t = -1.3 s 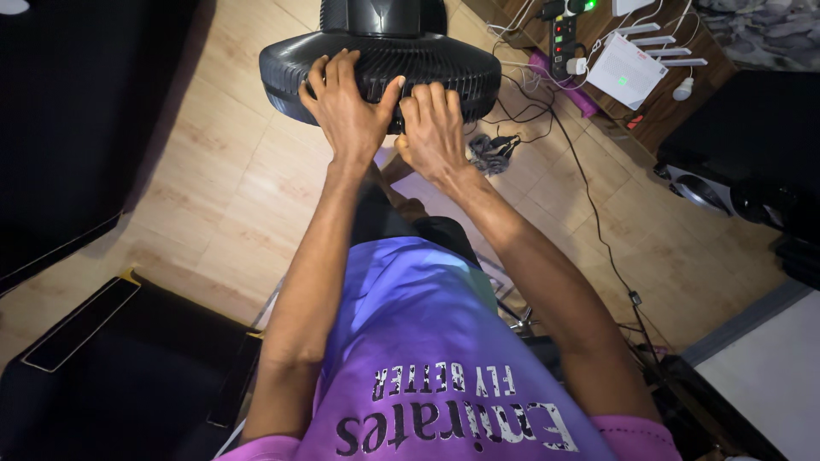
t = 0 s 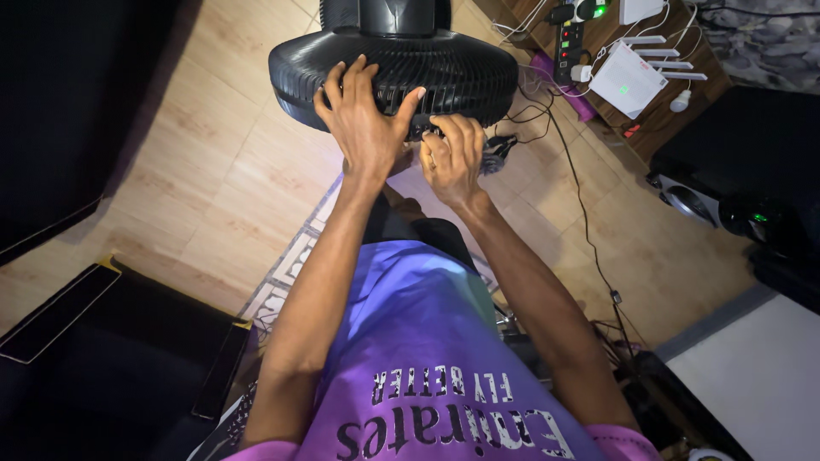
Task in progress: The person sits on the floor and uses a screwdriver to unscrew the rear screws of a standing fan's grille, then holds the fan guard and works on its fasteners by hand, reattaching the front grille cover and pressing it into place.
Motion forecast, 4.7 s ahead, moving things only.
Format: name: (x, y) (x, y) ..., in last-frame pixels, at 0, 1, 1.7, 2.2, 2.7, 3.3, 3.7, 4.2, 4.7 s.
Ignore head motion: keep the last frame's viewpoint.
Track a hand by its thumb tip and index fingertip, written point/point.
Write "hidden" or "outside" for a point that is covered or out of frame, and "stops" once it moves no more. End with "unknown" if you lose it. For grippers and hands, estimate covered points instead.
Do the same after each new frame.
black standing fan: (393, 72) (399, 75) (399, 76) (397, 76) (417, 72) (428, 74) (431, 72) stops
left hand: (420, 91)/(373, 67) (424, 93)/(378, 70) (427, 93)/(379, 71) (422, 96)/(378, 72) (434, 95)/(399, 65) (471, 106)/(443, 68) stops
right hand: (425, 135)/(426, 129) (421, 140)/(421, 130) (417, 141)/(416, 131) (413, 147)/(410, 132) (459, 140)/(480, 121) (473, 133)/(486, 120) (473, 131)/(485, 117) (471, 130)/(480, 119) (472, 128)/(479, 118)

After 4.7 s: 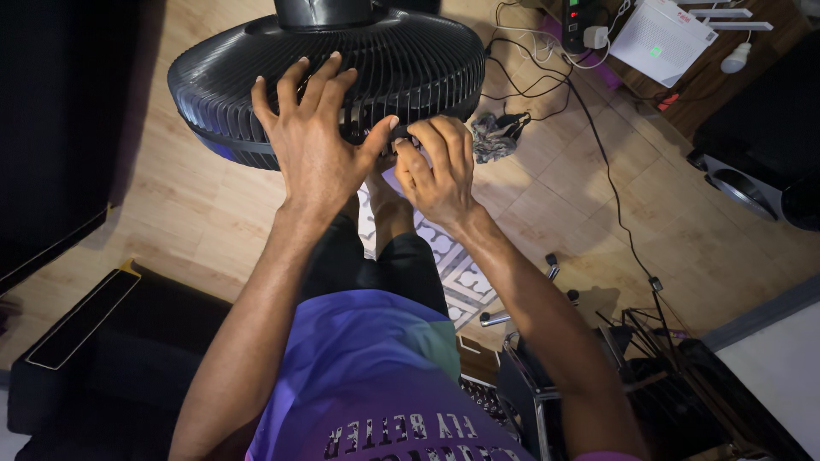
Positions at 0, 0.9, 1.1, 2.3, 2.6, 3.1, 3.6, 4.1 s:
left hand: (394, 118)/(349, 77) (389, 104)/(348, 75) (389, 98)/(347, 69) stops
right hand: (403, 147)/(400, 139) (403, 148)/(401, 142) (402, 150)/(403, 148) (403, 151)/(403, 156) stops

